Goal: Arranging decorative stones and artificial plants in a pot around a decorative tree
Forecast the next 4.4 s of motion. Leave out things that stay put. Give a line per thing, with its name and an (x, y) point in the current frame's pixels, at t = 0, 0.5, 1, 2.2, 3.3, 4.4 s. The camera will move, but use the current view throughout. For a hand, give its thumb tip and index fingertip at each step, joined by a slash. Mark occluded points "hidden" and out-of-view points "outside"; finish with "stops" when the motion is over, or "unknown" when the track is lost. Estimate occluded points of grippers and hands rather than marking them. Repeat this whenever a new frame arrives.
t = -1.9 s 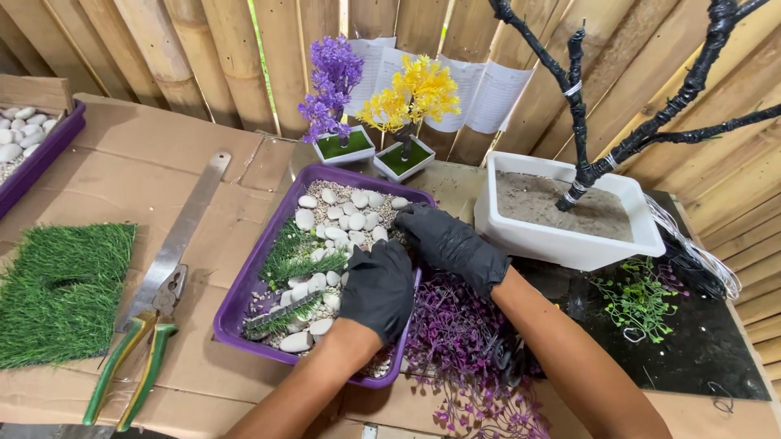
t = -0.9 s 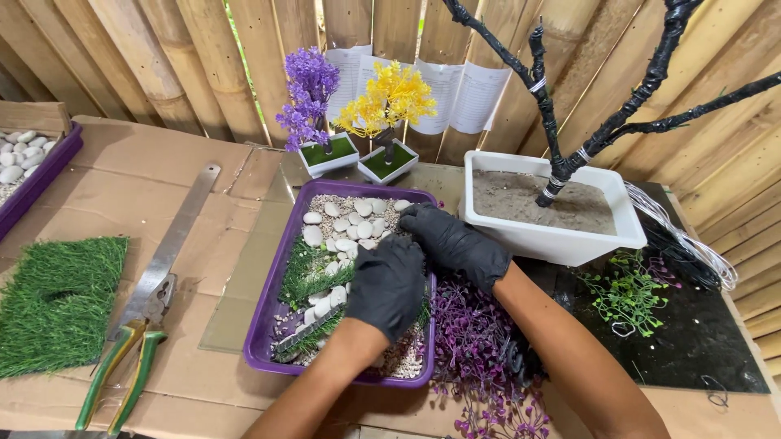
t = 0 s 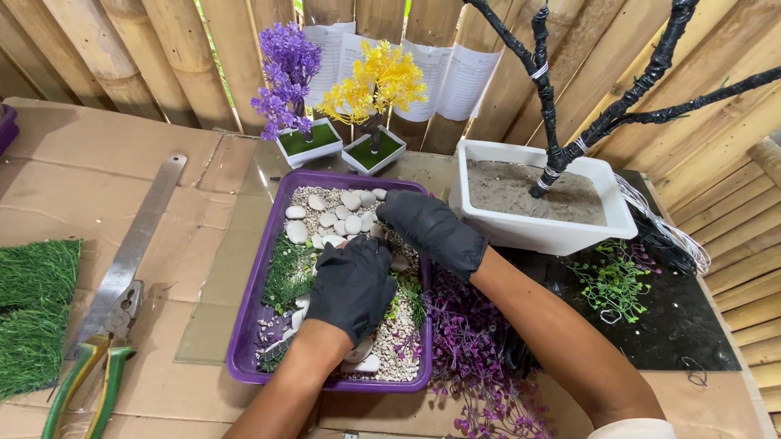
left hand: (399, 287)/(385, 243) (382, 274)/(374, 257) (395, 295)/(394, 249) (398, 286)/(388, 246) (398, 285)/(389, 247) (408, 288)/(404, 257)
right hand: (387, 231)/(377, 209) (392, 214)/(389, 225) (469, 169)/(474, 161) (522, 212)/(506, 212) (548, 222)/(539, 215) (435, 256)/(436, 243)

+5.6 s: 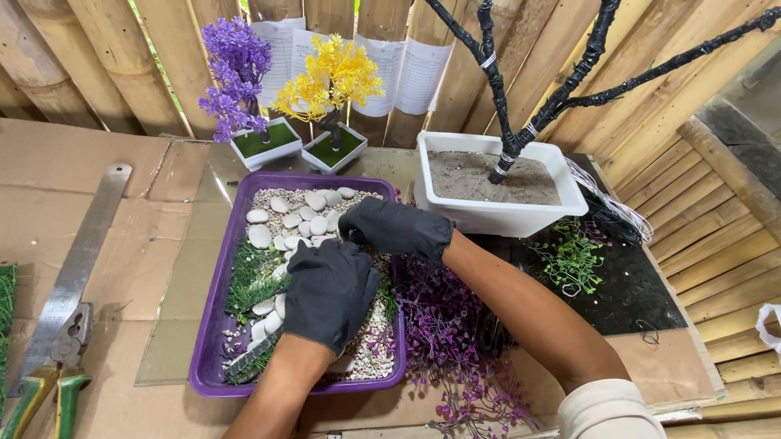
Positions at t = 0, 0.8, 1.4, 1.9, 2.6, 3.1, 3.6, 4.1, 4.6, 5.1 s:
left hand: (364, 291)/(357, 273) (382, 286)/(368, 261) (381, 291)/(369, 267) (381, 290)/(370, 271) (380, 292)/(369, 271) (381, 287)/(362, 279) (383, 288)/(365, 282) (384, 287)/(364, 281) (384, 288)/(365, 279) (381, 292)/(373, 270)
right hand: (364, 232)/(349, 240) (363, 224)/(348, 237) (359, 231)/(354, 244) (399, 192)/(390, 191) (465, 200)/(457, 193) (494, 201)/(476, 206) (465, 204)/(473, 205) (483, 207)/(485, 206) (459, 203)/(471, 208) (497, 208)/(495, 204)

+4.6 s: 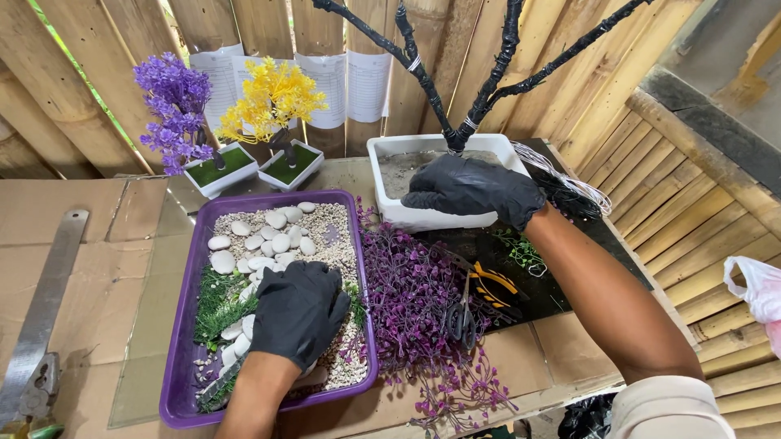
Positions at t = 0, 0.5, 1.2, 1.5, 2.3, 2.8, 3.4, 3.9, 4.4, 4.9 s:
left hand: (347, 294)/(329, 288) (349, 299)/(339, 279) (345, 293)/(327, 293) (348, 292)/(328, 293) (339, 289)/(322, 293) (328, 291)/(303, 292) (329, 286)/(298, 273) (322, 292)/(289, 265) (334, 293)/(295, 261) (324, 294)/(301, 276)
right hand: (404, 202)/(420, 204) (443, 201)/(444, 198) (453, 198)/(444, 183) (423, 201)/(433, 204) (330, 254)/(321, 250) (342, 252)/(327, 237) (325, 265)/(316, 245) (320, 260)/(306, 246) (310, 268)/(305, 257) (306, 255)/(301, 243)

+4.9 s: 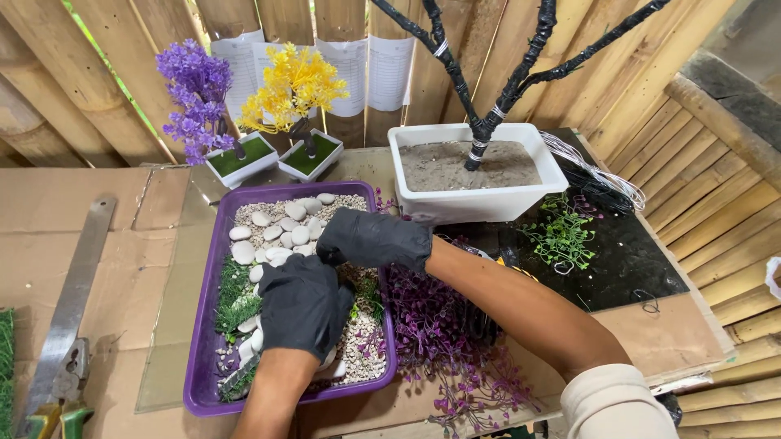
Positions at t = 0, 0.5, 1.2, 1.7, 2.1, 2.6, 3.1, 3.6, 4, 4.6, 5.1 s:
left hand: (343, 288)/(320, 270) (352, 291)/(323, 292) (356, 291)/(327, 289) (355, 289)/(327, 289) (357, 292)/(328, 287) (357, 293)/(329, 290) (358, 291)/(330, 290) (360, 292)/(329, 291) (359, 291)/(328, 291) (355, 292)/(329, 291) (359, 298)/(341, 263)
right hand: (325, 249)/(321, 236) (398, 179)/(387, 170) (449, 185)/(438, 181) (487, 188)/(477, 186) (470, 181)/(462, 180) (496, 183)/(485, 182) (506, 190)/(501, 188) (502, 192)/(496, 188) (514, 189)/(505, 188) (496, 191)/(501, 195) (420, 228)/(431, 224)

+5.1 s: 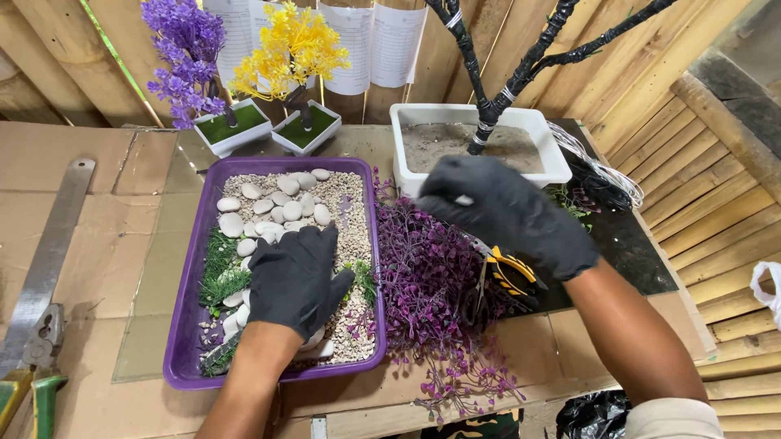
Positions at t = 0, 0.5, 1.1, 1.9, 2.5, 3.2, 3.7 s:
left hand: (350, 277)/(332, 240) (327, 271)/(304, 253) (332, 269)/(305, 249) (334, 278)/(308, 261) (336, 275)/(307, 261) (337, 274)/(309, 259) (335, 266)/(303, 259)
right hand: (419, 207)/(430, 204) (313, 255)/(313, 254) (313, 246)/(314, 237) (472, 145)/(466, 135) (523, 171)/(515, 165) (502, 164)/(521, 173) (514, 168)/(520, 167)

